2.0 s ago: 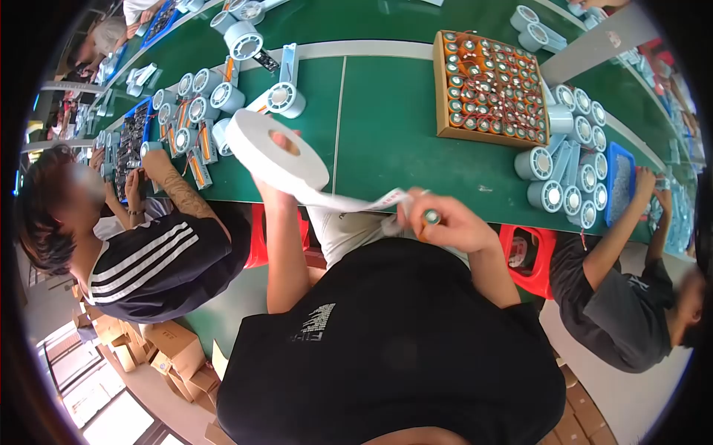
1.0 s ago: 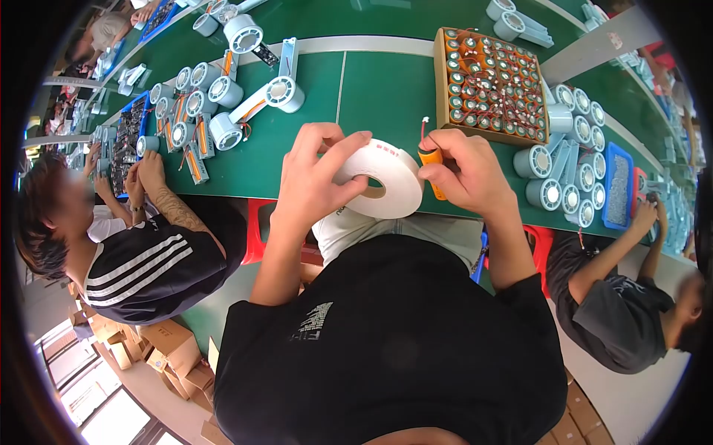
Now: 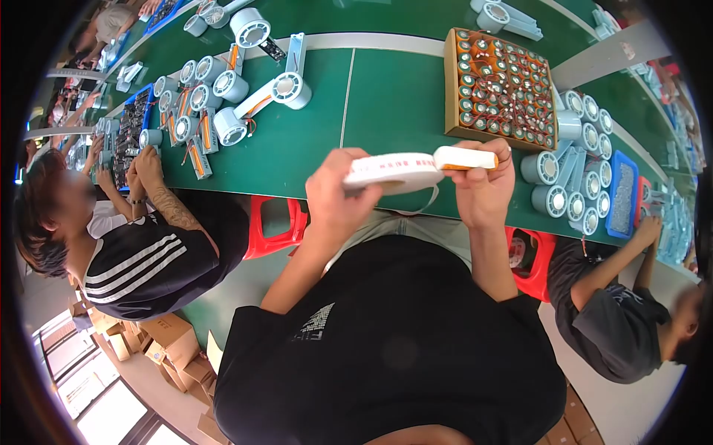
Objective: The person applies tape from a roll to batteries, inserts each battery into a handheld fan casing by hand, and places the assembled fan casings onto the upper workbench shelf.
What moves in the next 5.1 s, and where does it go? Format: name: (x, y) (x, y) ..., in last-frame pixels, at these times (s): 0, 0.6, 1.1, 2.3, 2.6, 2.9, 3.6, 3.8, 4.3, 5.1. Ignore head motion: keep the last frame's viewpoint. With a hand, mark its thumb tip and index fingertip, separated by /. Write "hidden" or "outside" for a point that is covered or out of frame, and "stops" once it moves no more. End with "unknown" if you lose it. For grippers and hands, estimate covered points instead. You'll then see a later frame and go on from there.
white tape roll: (392, 174) (402, 191) (373, 160) stops
orange battery: (466, 159) (472, 173) (526, 177) (531, 206) (538, 202) (541, 210) hidden hidden hidden (499, 199)
left hand: (368, 178)/(357, 157) (373, 199)/(384, 171) (362, 131)/(353, 109) (480, 189)/(484, 188) (475, 191)/(480, 190) (474, 190)/(483, 188) (470, 189)/(484, 184) (470, 191)/(492, 174) (468, 189)/(496, 170) (471, 187)/(487, 183)
right hand: (463, 173)/(480, 150) (473, 187)/(494, 159) (533, 179)/(541, 148) (538, 208)/(540, 192) (544, 203)/(545, 190) (537, 211)/(551, 203) (494, 201)/(500, 196) (485, 192)/(483, 183) (492, 199)/(486, 190) (504, 201)/(498, 191)

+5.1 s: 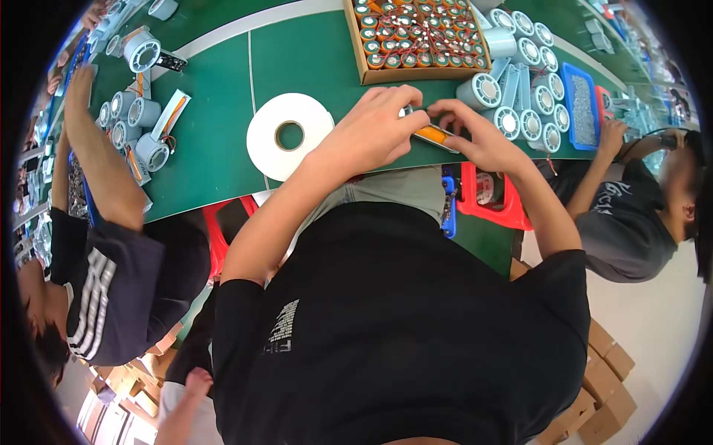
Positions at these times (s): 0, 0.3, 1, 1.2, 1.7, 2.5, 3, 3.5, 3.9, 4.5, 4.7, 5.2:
white tape roll: (290, 136) (290, 136) (290, 136) (290, 136) (290, 136) (290, 136) (290, 136) (303, 144) (295, 140) (229, 134) (202, 143) (198, 175)
orange battery: (432, 133) (430, 131) outside outside outside stops
light blue fan casing: (421, 127) (419, 124) outside outside stops
left hand: (401, 131)/(417, 121) (405, 135)/(417, 127) outside outside unknown
right hand: (446, 136)/(434, 127) (454, 146)/(433, 127) (468, 125)/(460, 120) (466, 124)/(458, 121) (453, 113)/(444, 111) (447, 122)/(439, 119) (442, 118)/(435, 115) (345, 172)/(356, 136) (342, 167)/(348, 159) (333, 214)/(344, 214) (332, 219)/(332, 216) outside

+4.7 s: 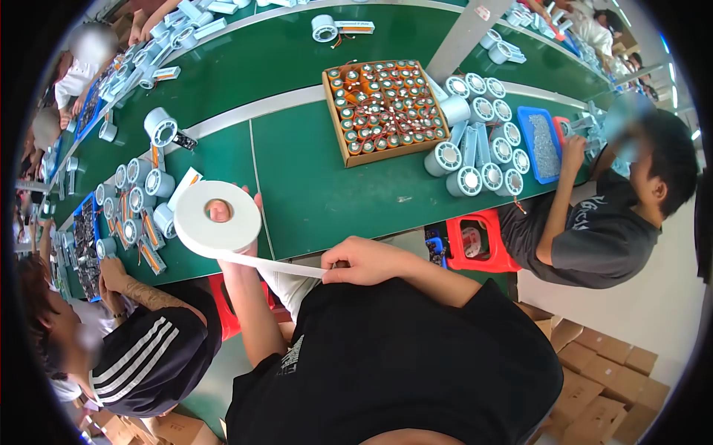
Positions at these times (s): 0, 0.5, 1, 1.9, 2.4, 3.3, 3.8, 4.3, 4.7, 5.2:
white tape roll: (217, 218) (215, 245) (256, 255) (243, 261) (238, 270) (254, 255) (280, 228) (278, 221) (286, 221) (276, 216)
bunch of orange batteries: hidden hidden hidden (337, 70) (221, 171) (228, 161) stops
orange battery: hidden hidden hidden hidden hidden (307, 194) (328, 198) (322, 192) (304, 198) (323, 184)
left hand: (215, 204)/(215, 187) (200, 239)/(202, 201) (257, 243)/(237, 210) (247, 255)/(230, 220) (237, 268)/(223, 233) (248, 247)/(228, 217) (263, 227)/(245, 199) (261, 227)/(250, 206) (270, 227)/(264, 204) (260, 225)/(246, 204)
right hand: (329, 280)/(329, 278) (335, 86)/(348, 64) (331, 74)/(350, 74) (298, 41)/(332, 39) (206, 141)/(219, 153) (306, 209)/(303, 202) (331, 208)/(324, 190) (327, 196)/(308, 177) (319, 209)/(297, 194) (317, 193)/(318, 166)

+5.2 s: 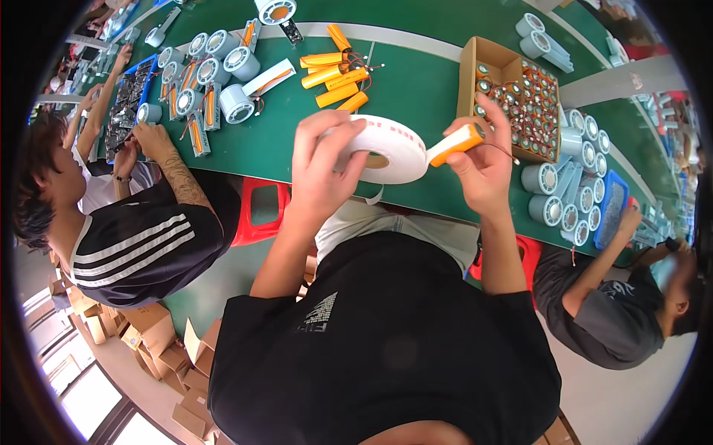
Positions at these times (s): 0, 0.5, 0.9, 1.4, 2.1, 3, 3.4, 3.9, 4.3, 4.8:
white tape roll: (383, 150) (377, 179) (344, 198) (292, 161) stops
orange battery: (456, 145) (453, 177) (651, 216) (603, 244) (591, 235) (487, 192) (486, 187) (479, 194) stops
light blue fan casing: (544, 176) (544, 176) (544, 176) (544, 176) (556, 172) (435, 176) (443, 182) (445, 183) (442, 179) (441, 178)
left hand: (361, 152)/(369, 122) (354, 176)/(361, 142) (329, 193)/(347, 159) (475, 189)/(489, 177) (544, 195)/(552, 181) (424, 180)/(435, 172) (437, 185)/(437, 180) (438, 186)/(438, 186) (441, 187)/(434, 186) (434, 185)/(426, 186)
right hand: (444, 151)/(461, 125) (444, 186)/(458, 162) (631, 238)/(634, 189) (602, 256)/(611, 241) (590, 243)/(603, 232) (486, 189)/(512, 180) (487, 189)/(511, 179) (472, 200)/(483, 189) (462, 199)/(459, 186) (468, 201)/(491, 200)

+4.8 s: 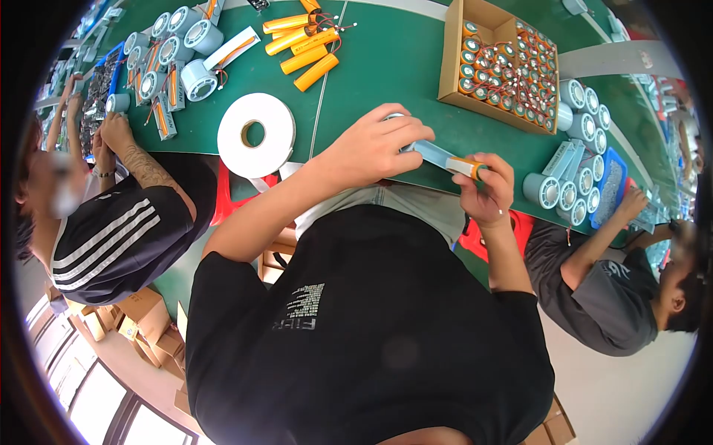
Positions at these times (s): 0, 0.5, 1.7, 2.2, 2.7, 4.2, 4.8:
white tape roll: (256, 135) (256, 135) (256, 135) (256, 135) (256, 135) (277, 147) (256, 162)
orange battery: (467, 168) (468, 177) hidden (443, 159) (446, 160) hidden hidden
light blue fan casing: (547, 182) (547, 182) (547, 182) (547, 182) (547, 182) (383, 64) (380, 60)
orange battery: (316, 72) (316, 72) (316, 72) (316, 72) (316, 72) (316, 72) (309, 120)
left hand: (413, 154)/(404, 156) (416, 154)/(404, 156) (412, 154)/(404, 155) (414, 155)/(409, 154) (411, 147)/(412, 146) (256, 138)/(275, 97) (238, 157)/(242, 116)
right hand: (453, 173)/(479, 172) (452, 178)/(483, 179) (434, 161)/(425, 151) (461, 171)/(453, 149) (471, 162)/(469, 147) (395, 90)/(394, 89) (317, 106)/(311, 102)

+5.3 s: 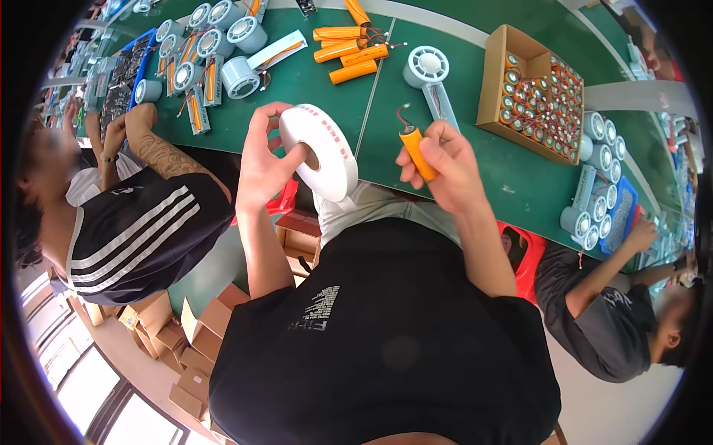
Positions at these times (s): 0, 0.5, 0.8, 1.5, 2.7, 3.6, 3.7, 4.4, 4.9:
white tape roll: (317, 152) (348, 158) (358, 147) (370, 148) (366, 153) (319, 149) (303, 135) (308, 142) (308, 142)
light blue fan casing: (432, 83) (432, 83) (432, 83) (432, 83) (432, 83) (432, 83) (432, 83) (449, 96) (450, 163)
orange battery: (419, 155) (460, 160) (430, 164) (429, 171) (458, 171) (666, 302) (643, 243) (526, 192) (519, 173)
left hand: (304, 151)/(294, 114) (332, 153)/(322, 111) (341, 144)/(326, 107) (350, 145)/(332, 106) (367, 159)/(336, 137) (307, 155)/(275, 115) (290, 138)/(275, 103) (436, 91)/(450, 88) (440, 158)/(439, 158)
right hand: (414, 158)/(410, 148) (449, 162)/(442, 145) (421, 175)/(435, 160) (416, 181)/(428, 166) (450, 182)/(460, 166) (654, 314)/(664, 283) (635, 267)/(641, 227) (538, 210)/(535, 181) (517, 180)/(525, 170)

